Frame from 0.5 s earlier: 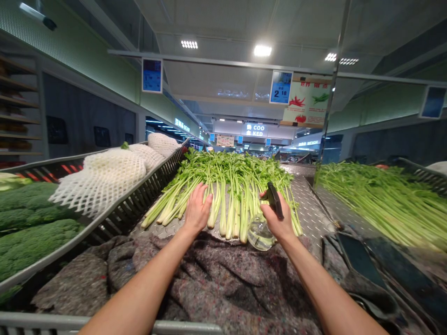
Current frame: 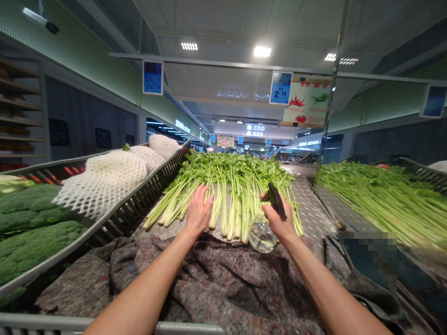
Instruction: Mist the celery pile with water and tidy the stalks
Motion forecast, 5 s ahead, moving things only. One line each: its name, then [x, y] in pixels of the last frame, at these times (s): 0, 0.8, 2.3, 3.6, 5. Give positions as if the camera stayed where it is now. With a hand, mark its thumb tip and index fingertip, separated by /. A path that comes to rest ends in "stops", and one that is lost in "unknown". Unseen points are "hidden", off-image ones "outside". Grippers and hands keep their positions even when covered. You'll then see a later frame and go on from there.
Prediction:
clear spray bottle with black trigger head: [267, 224] [261, 228] [237, 221] [245, 215] [248, 214]
left hand: [211, 196]/[210, 188] [212, 195]/[210, 186] [206, 192]/[202, 181] [209, 194]/[204, 183] [211, 195]/[207, 184]
right hand: [265, 205]/[263, 197] [259, 210]/[257, 201] [234, 202]/[233, 193] [243, 195]/[244, 187] [248, 193]/[248, 188]

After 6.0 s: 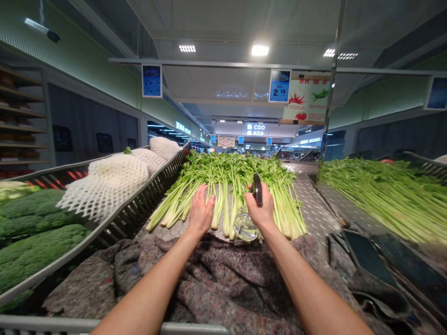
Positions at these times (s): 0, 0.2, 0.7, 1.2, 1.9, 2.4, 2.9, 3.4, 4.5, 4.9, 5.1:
left hand: [212, 196]/[209, 186] [212, 196]/[209, 186] [212, 196]/[210, 187] [213, 196]/[210, 187] [213, 196]/[211, 187] [214, 196]/[211, 188] [215, 197]/[212, 188] [217, 198]/[215, 190] [219, 200]/[219, 196] stops

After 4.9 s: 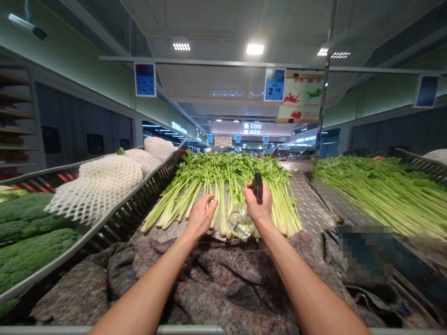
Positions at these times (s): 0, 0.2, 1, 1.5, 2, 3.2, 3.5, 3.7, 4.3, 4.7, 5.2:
clear spray bottle with black trigger head: [247, 211] [249, 213] [247, 215] [274, 213] [274, 214] [295, 215] [286, 216] [287, 214] [280, 216] [278, 217] [267, 213]
left hand: [216, 201]/[216, 197] [216, 201]/[215, 197] [212, 199]/[212, 193] [208, 196]/[203, 185] [212, 198]/[208, 186] [210, 199]/[206, 188] [216, 191]/[210, 179] [217, 199]/[211, 186] [221, 204]/[215, 189] [219, 204]/[213, 189] [216, 203]/[208, 190]
right hand: [248, 189]/[249, 184] [249, 189]/[250, 184] [244, 191]/[245, 189] [273, 190]/[276, 187] [275, 192]/[277, 189] [298, 195]/[300, 190] [290, 196]/[291, 191] [290, 196]/[293, 190] [284, 197]/[283, 191] [281, 198]/[283, 192] [265, 189]/[266, 184]

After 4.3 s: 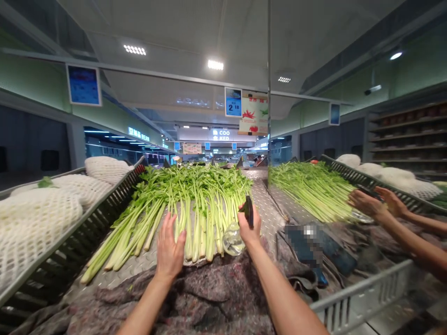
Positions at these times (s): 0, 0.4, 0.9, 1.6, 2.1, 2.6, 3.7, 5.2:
clear spray bottle with black trigger head: [239, 231] [237, 232] [228, 230] [216, 222] [218, 221] [210, 223] [203, 235] [183, 256]
left hand: [182, 231]/[176, 215] [181, 231]/[174, 215] [178, 230]/[170, 216] [184, 213]/[175, 200] [184, 212]/[177, 199] unknown
right hand: [241, 212]/[241, 207] [239, 214]/[241, 207] [225, 208]/[226, 203] [216, 204]/[216, 200] [219, 203]/[220, 199] [209, 205]/[211, 201] [201, 210]/[200, 206] [164, 236]/[176, 217]

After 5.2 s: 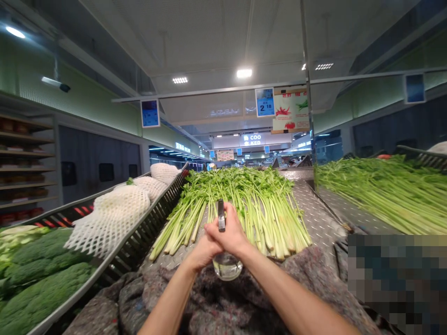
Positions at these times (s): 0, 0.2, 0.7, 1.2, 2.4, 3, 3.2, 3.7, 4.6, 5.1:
clear spray bottle with black trigger head: [226, 248] [211, 254] [170, 282] [180, 264] [188, 267] [190, 259] [195, 258] [200, 264] [211, 273] [220, 272]
left hand: [234, 238]/[230, 214] [219, 241]/[216, 222] [184, 260]/[184, 244] [189, 245]/[188, 233] [196, 250]/[195, 239] [197, 245]/[197, 235] [201, 246]/[199, 232] [208, 251]/[207, 235] [221, 260]/[223, 240] [230, 261]/[231, 243]
right hand: [209, 225]/[217, 209] [195, 252]/[204, 216] [257, 224]/[262, 215] [258, 235]/[262, 220] [254, 237]/[257, 221] [245, 230]/[247, 216] [249, 229]/[253, 216] [248, 230]/[250, 216] [273, 224]/[275, 208] [271, 227]/[272, 213]

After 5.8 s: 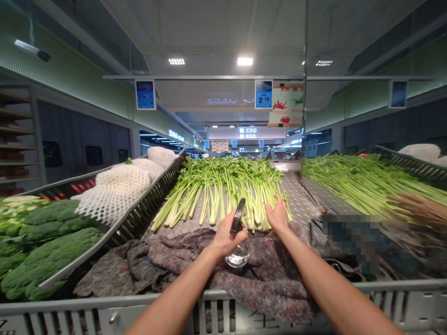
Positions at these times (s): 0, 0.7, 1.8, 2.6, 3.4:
clear spray bottle with black trigger head: [236, 240] [237, 243] [256, 247] [253, 244] [238, 230]
left hand: [246, 232]/[247, 215] [247, 233]/[247, 217] [266, 238]/[266, 220] [262, 233]/[260, 218] [247, 217]/[241, 208]
right hand: [268, 204]/[273, 195] [274, 204]/[279, 196] [281, 204]/[285, 195] [281, 205]/[284, 196] [276, 207]/[280, 196]

